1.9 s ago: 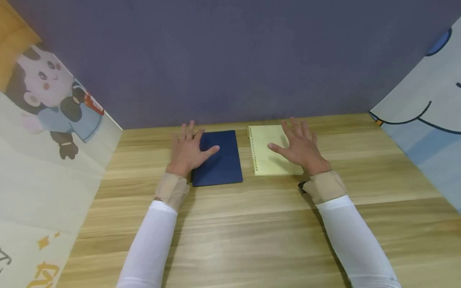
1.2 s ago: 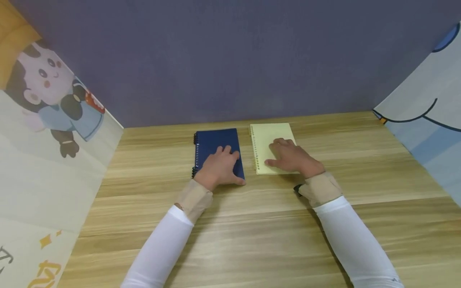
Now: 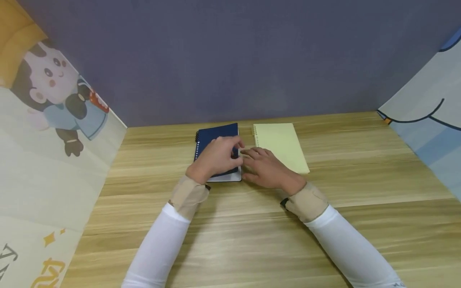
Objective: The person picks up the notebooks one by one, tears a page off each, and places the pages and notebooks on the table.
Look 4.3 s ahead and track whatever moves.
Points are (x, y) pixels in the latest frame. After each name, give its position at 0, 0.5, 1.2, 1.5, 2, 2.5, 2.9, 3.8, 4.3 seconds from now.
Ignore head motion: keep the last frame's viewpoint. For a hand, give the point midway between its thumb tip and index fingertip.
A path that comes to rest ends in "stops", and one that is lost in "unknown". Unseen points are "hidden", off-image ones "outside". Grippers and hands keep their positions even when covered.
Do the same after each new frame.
dark blue spiral notebook: (218, 152) (217, 153) (210, 155) (204, 156) (204, 157) stops
left hand: (245, 154) (238, 156) (184, 132) (169, 143) (166, 158) (197, 151) (211, 151) (212, 153) unknown
right hand: (241, 169) (238, 177) (241, 177) (246, 176) (248, 176) (249, 175) (250, 174) (218, 137) (214, 136)

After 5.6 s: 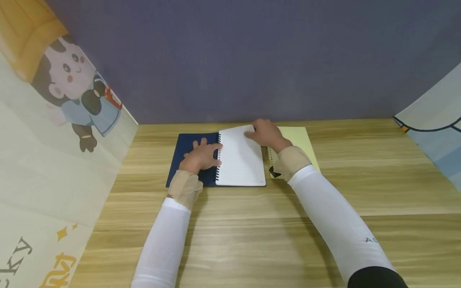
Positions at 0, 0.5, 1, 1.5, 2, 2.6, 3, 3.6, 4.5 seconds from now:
right hand: (250, 136) (259, 152) (260, 152) (259, 155) (259, 156) (258, 160) (259, 161) stops

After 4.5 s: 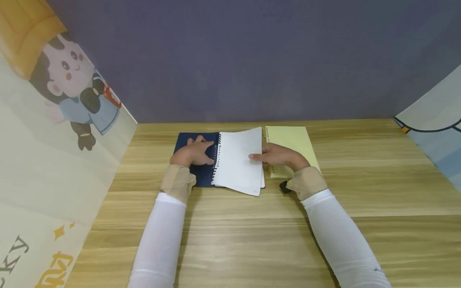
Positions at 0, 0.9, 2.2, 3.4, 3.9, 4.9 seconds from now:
dark blue spiral notebook: (214, 160) (216, 159) (216, 159) (217, 156) (218, 155) (219, 150)
white lined page: (238, 161) (237, 170) (239, 172) (247, 163) (251, 161) (237, 199)
right hand: (259, 160) (255, 178) (258, 179) (260, 171) (261, 166) (249, 196)

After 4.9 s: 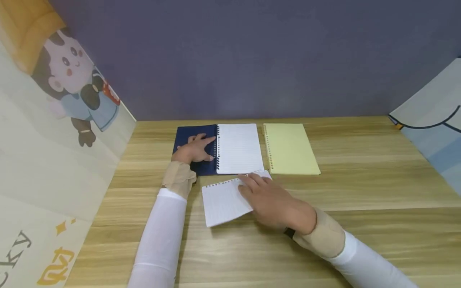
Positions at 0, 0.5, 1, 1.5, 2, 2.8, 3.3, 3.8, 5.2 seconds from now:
dark blue spiral notebook: (218, 150) (217, 149) (217, 149) (218, 148) (218, 148) (220, 145) (236, 146) (240, 145) (244, 150)
left hand: (215, 147) (215, 147) (215, 152) (221, 161) (219, 162) (201, 146) (230, 136) (244, 159) (260, 166)
right hand: (247, 196) (235, 212) (245, 161) (245, 159) (246, 159) (247, 159) (247, 158) (247, 156) (290, 159)

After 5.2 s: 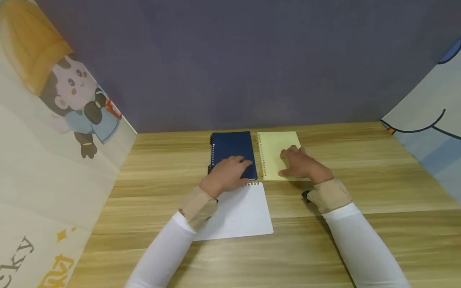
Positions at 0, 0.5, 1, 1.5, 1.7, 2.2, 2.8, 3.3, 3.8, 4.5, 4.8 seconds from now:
pale yellow spiral notebook: (283, 155) (283, 155) (283, 155) (283, 155) (281, 155) (282, 153) (278, 154) (267, 154) (260, 157) stops
left hand: (252, 172) (278, 179) (274, 174) (275, 175) (274, 173) (273, 171) (274, 147) (246, 133) (227, 155) (258, 167) (265, 166)
right hand: (282, 166) (282, 167) (282, 166) (287, 160) (295, 151) (304, 139) (284, 129) (264, 160) (269, 169) stops

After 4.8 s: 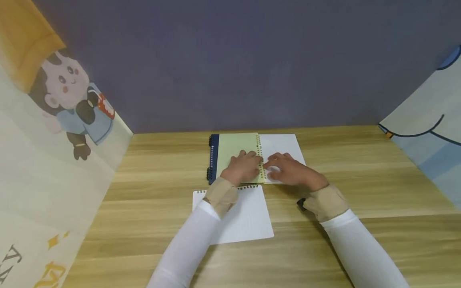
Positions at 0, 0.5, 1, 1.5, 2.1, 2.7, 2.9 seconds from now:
right hand: (269, 170) (268, 162) (266, 143) (265, 136) stops

